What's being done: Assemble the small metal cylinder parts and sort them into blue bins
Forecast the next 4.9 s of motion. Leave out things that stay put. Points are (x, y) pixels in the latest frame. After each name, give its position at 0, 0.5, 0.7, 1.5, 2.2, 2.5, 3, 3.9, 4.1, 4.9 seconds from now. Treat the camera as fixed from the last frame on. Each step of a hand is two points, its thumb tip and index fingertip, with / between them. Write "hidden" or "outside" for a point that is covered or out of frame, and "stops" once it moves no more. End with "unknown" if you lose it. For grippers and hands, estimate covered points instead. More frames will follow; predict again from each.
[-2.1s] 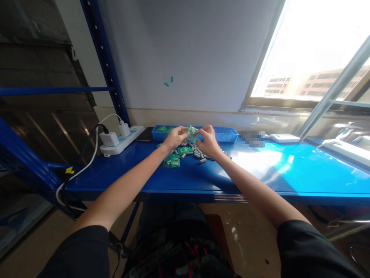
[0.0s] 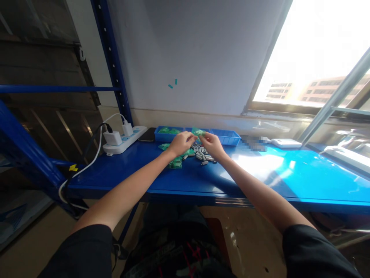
small green plastic bag: (197, 135) (199, 137) (199, 136) (167, 126) (163, 127) hidden hidden hidden hidden hidden
small green plastic bag: (188, 153) (188, 153) (188, 153) (188, 153) (188, 153) (188, 153) (187, 152) (195, 137) (195, 139) (198, 137)
left hand: (195, 136)/(194, 142) (194, 139)/(197, 138) (199, 144)/(199, 141) (163, 128)/(160, 125) (158, 126)/(158, 124) (167, 128)/(166, 128) (175, 134)/(170, 133) (192, 134)/(191, 136) (190, 137)/(190, 139) (192, 139)/(195, 135)
right hand: (198, 136)/(196, 139) (200, 132)/(196, 141) (199, 135)/(201, 142) (205, 140)/(197, 142) (199, 147)/(191, 146) (197, 150)/(190, 148) (189, 154)/(186, 149) (197, 138)/(199, 142) (197, 139)/(199, 143) (201, 135)/(202, 131)

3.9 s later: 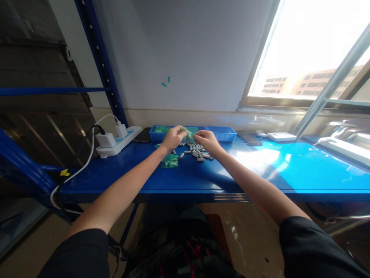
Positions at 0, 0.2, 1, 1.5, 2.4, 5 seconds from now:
right hand: (193, 136)/(195, 140) (193, 137)/(195, 141) (197, 132)/(198, 129) (197, 140)/(190, 138) (195, 141)/(189, 136) (169, 172)/(167, 167)

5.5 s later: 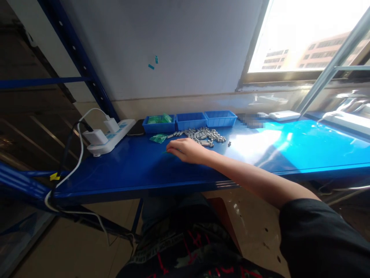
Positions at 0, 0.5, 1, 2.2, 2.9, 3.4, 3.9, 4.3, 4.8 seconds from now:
small green plastic bag: (171, 147) (175, 138) (180, 118) (175, 130) (181, 123) (168, 117) hidden hidden hidden
small green plastic bag: (158, 139) (158, 139) (158, 139) (158, 139) (158, 139) (158, 139) (158, 139) (158, 139) (165, 117)
right hand: (168, 151)/(167, 152) (183, 136)/(172, 132) (185, 120)/(183, 126) (183, 129)/(175, 127) (183, 122)/(181, 122) (187, 127)/(179, 122) (192, 129)/(182, 128) (190, 129)/(183, 133) (183, 128)/(181, 134)

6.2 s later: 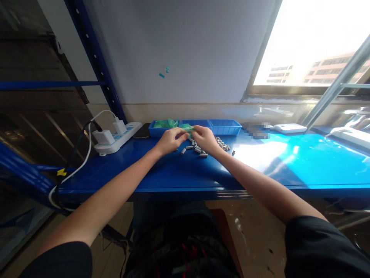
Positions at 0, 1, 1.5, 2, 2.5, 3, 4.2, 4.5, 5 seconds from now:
small green plastic bag: (187, 130) (180, 132) (156, 122) hidden hidden hidden hidden hidden hidden
left hand: (187, 134)/(188, 138) (181, 125)/(183, 134) (154, 123)/(151, 118) (173, 125)/(167, 119) (183, 128)/(177, 120) (199, 141)/(200, 137) (192, 141)/(194, 137) (195, 141)/(197, 138) (193, 144)/(196, 141)
right hand: (191, 132)/(187, 134) (190, 135)/(181, 130) (206, 124)/(201, 120) (207, 148)/(204, 136) (200, 143)/(200, 135) (198, 144)/(198, 135) (195, 143)/(194, 135) (195, 146)/(193, 136) (198, 142)/(196, 137)

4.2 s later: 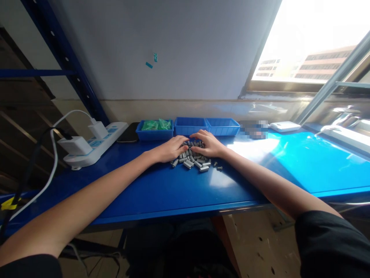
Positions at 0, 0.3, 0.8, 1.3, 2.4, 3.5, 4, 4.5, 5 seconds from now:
left hand: (189, 147)/(190, 140) (192, 147)/(193, 141) (191, 150)/(193, 145) (188, 142)/(188, 143) (171, 146)/(174, 148) (184, 140)/(183, 143) (182, 139)/(181, 148) (174, 149)/(171, 150) (173, 150)/(170, 150)
right hand: (192, 149)/(190, 138) (192, 152)/(190, 139) (196, 147)/(193, 140) (204, 130)/(207, 118) (201, 133)/(201, 126) (187, 141)/(189, 145) (185, 146)/(183, 140) (216, 120)/(216, 124) (206, 125)/(206, 123)

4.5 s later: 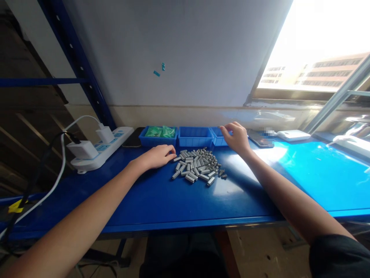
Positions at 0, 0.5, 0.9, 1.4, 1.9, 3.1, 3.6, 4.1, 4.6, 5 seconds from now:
left hand: (177, 156)/(174, 157) (176, 157)/(174, 157) (183, 149)/(185, 145) (189, 153)/(189, 148) (185, 148)/(184, 157) (189, 150)/(187, 149) (186, 145)/(182, 156) (177, 162)/(175, 163) (182, 152)/(182, 152) (188, 153)/(187, 151)
right hand: (220, 128)/(221, 132) (211, 132)/(210, 130) (198, 148)/(196, 142) (191, 150)/(194, 156) (189, 153)/(188, 151) (189, 150)/(190, 153) (188, 152)/(187, 150) (209, 135)/(212, 136) (191, 155)/(189, 149) (189, 153)/(189, 153)

